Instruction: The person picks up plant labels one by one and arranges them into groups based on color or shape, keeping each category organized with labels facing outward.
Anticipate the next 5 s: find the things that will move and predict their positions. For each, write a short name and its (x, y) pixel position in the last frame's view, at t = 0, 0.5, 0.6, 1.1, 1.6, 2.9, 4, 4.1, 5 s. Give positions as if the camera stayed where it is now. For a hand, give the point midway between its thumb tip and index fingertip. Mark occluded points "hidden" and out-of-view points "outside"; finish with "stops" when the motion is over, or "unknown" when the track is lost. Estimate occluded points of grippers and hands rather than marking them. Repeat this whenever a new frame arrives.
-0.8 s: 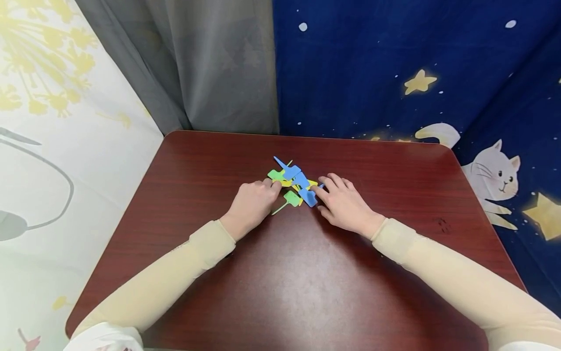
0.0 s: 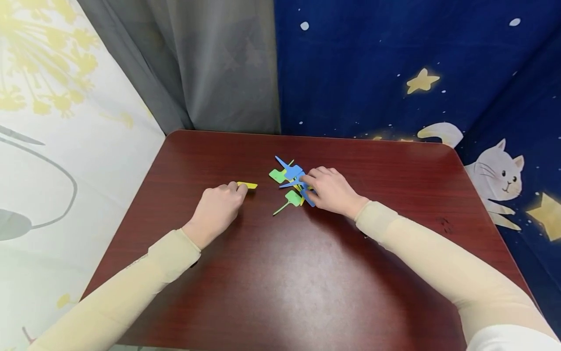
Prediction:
yellow T-shaped plant label: (246, 185) (225, 184) (219, 186) (207, 189) stops
yellow T-shaped plant label: hidden hidden hidden hidden hidden (288, 179) (289, 165) (288, 165) (263, 174)
left hand: (229, 193) (208, 194) (202, 193) (189, 198) (192, 207) (197, 204) stops
right hand: (298, 186) (291, 186) (291, 187) (290, 188) (290, 186) (299, 183) (292, 164) (291, 164) (262, 169)

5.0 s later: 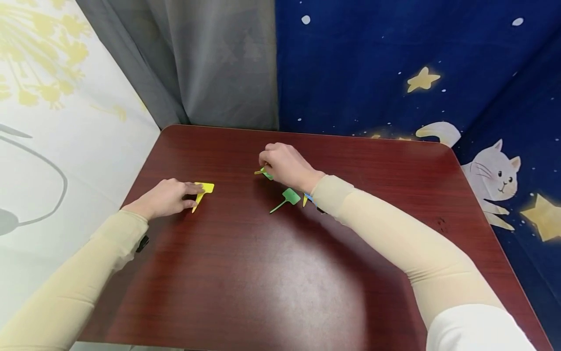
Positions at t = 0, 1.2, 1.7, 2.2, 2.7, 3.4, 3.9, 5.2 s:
yellow T-shaped plant label: (261, 172) (220, 191) (223, 190) (222, 190) (221, 191) (226, 190) stops
left hand: (194, 199) (194, 198) (194, 198) (194, 198) (194, 199) (203, 196) (213, 199) (218, 200)
right hand: (260, 166) (216, 196) (222, 190) (221, 196) (219, 197) (225, 191) (254, 185) (303, 198)

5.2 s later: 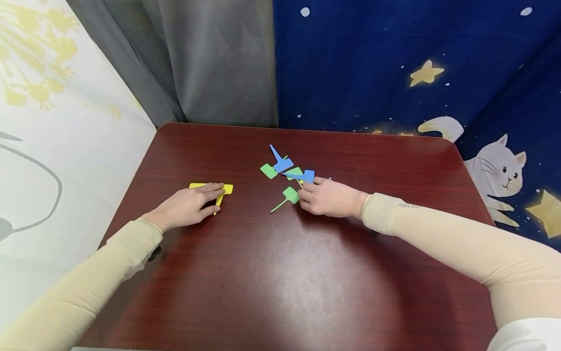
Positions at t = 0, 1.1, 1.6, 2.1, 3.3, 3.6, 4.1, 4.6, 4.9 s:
yellow T-shaped plant label: hidden hidden (307, 180) (300, 173) (248, 185) (243, 186) (241, 190) stops
right hand: (304, 198) (301, 193) (304, 172) (294, 161) (245, 182) (243, 193) (238, 209) (237, 211) (237, 202)

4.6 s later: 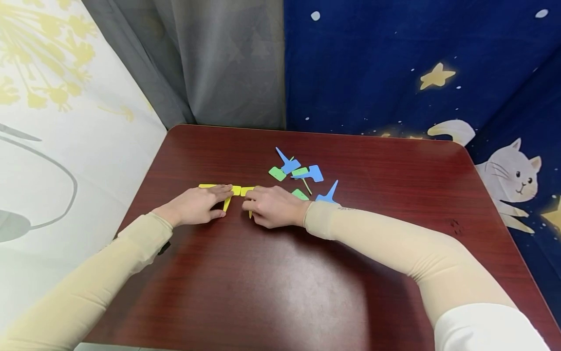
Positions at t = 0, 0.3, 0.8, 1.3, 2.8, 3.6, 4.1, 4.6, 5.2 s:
green thin-stemmed plant label: (277, 174) (277, 174) (277, 174) (277, 174) (278, 174) (284, 173) (284, 164) (285, 150) (284, 159)
blue T-shaped plant label: (290, 166) (290, 166) (290, 166) (290, 166) hidden hidden (308, 177) (302, 174) (302, 174)
left hand: (224, 204) (224, 204) (223, 204) (224, 202) (248, 203) stops
right hand: (245, 212) (245, 204) (246, 205) (244, 204) (269, 176) (275, 174) (281, 163) (287, 149) (284, 155)

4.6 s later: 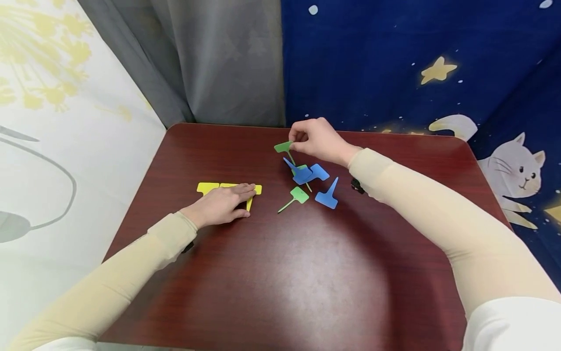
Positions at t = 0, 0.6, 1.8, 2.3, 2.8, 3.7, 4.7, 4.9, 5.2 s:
green thin-stemmed plant label: (283, 147) (282, 156) (273, 188) stops
left hand: (247, 204) (248, 203) (247, 203) (248, 204) (248, 203) (252, 199) (266, 205) stops
right hand: (286, 146) (283, 152) (273, 184) (271, 186) (270, 190) (275, 184) (292, 200) stops

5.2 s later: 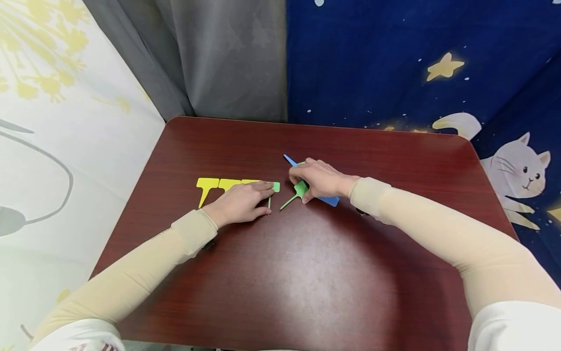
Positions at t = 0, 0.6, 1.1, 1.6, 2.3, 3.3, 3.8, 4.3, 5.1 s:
green thin-stemmed plant label: (301, 189) (305, 184) (294, 182) (289, 186) stops
blue T-shaped plant label: (293, 163) (293, 163) (293, 163) (293, 163) (293, 163) (293, 163) (293, 163) (305, 171) (296, 155)
blue T-shaped plant label: (322, 168) (322, 168) (322, 168) (322, 168) (322, 168) (322, 168) (322, 168) (322, 168) (309, 161)
left hand: (267, 202) (267, 202) (267, 201) (267, 201) (267, 200) (267, 198) (269, 197) (272, 197) (282, 200)
right hand: (295, 195) (294, 182) (286, 181) (281, 185) (279, 186) (278, 183) (298, 180) (304, 186) (305, 157)

